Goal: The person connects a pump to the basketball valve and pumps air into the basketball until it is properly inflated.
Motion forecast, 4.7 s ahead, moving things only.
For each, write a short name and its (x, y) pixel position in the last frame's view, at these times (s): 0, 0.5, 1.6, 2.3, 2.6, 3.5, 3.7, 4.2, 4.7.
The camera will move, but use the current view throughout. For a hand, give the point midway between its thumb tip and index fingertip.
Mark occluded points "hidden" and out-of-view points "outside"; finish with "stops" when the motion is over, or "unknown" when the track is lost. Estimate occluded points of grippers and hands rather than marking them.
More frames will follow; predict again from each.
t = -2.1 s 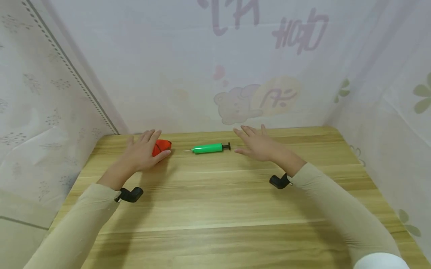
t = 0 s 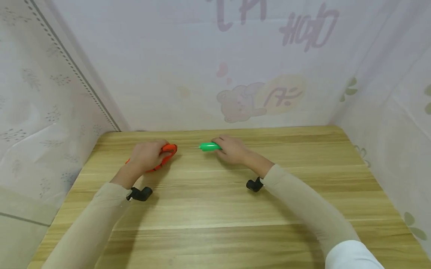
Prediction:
orange deflated basketball: (153, 157) (172, 162) (190, 168) (192, 169) (194, 172) stops
green hand pump: (217, 146) (225, 153) (238, 162) stops
left hand: (162, 155) (179, 160) (195, 166) (203, 166) stops
right hand: (207, 147) (217, 154) (230, 163) stops

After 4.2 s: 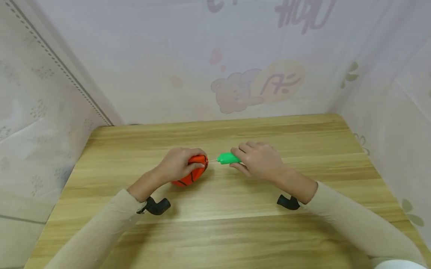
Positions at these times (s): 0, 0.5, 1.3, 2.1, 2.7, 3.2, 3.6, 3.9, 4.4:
green hand pump: (237, 158) (235, 158) (233, 160) (236, 162) (237, 166) stops
left hand: (200, 163) (199, 162) (201, 164) (204, 168) (204, 173) stops
right hand: (228, 159) (225, 160) (224, 164) (226, 168) (227, 171) stops

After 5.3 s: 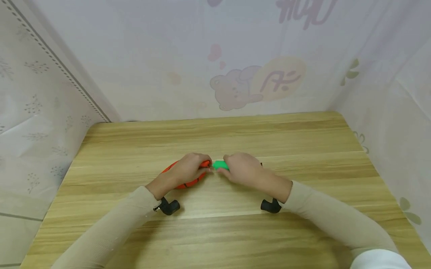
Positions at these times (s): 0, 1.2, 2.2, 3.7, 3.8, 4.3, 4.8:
orange deflated basketball: (187, 173) (183, 172) (173, 147) stops
green hand pump: (231, 166) (230, 166) (220, 155) (216, 161) stops
left hand: (206, 170) (205, 170) (187, 150) (201, 153) (205, 155) (220, 164) (220, 164)
right hand: (218, 172) (224, 169) (234, 164) (228, 180) stops

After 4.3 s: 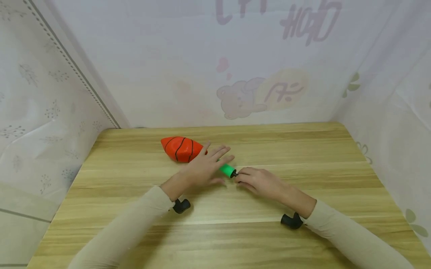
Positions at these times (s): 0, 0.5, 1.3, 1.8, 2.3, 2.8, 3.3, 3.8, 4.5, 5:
right hand: (232, 185) (232, 186) (239, 188) (259, 196) (257, 191) (241, 183) (237, 181) (257, 190) (253, 188) (236, 179)

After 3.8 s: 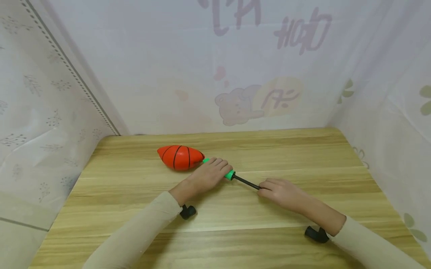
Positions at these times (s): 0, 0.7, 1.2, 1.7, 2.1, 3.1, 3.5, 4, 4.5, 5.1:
right hand: (256, 195) (252, 192) (235, 184) (245, 186) (258, 194) (240, 185) (234, 183) (250, 190) (260, 195) (245, 187)

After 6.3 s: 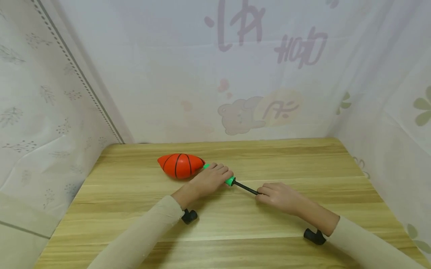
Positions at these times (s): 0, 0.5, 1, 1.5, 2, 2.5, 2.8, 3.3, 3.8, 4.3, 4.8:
right hand: (253, 199) (262, 202) (247, 195) (237, 188) (251, 194) (258, 197) (247, 193) (236, 186) (250, 194) (251, 194) (235, 185)

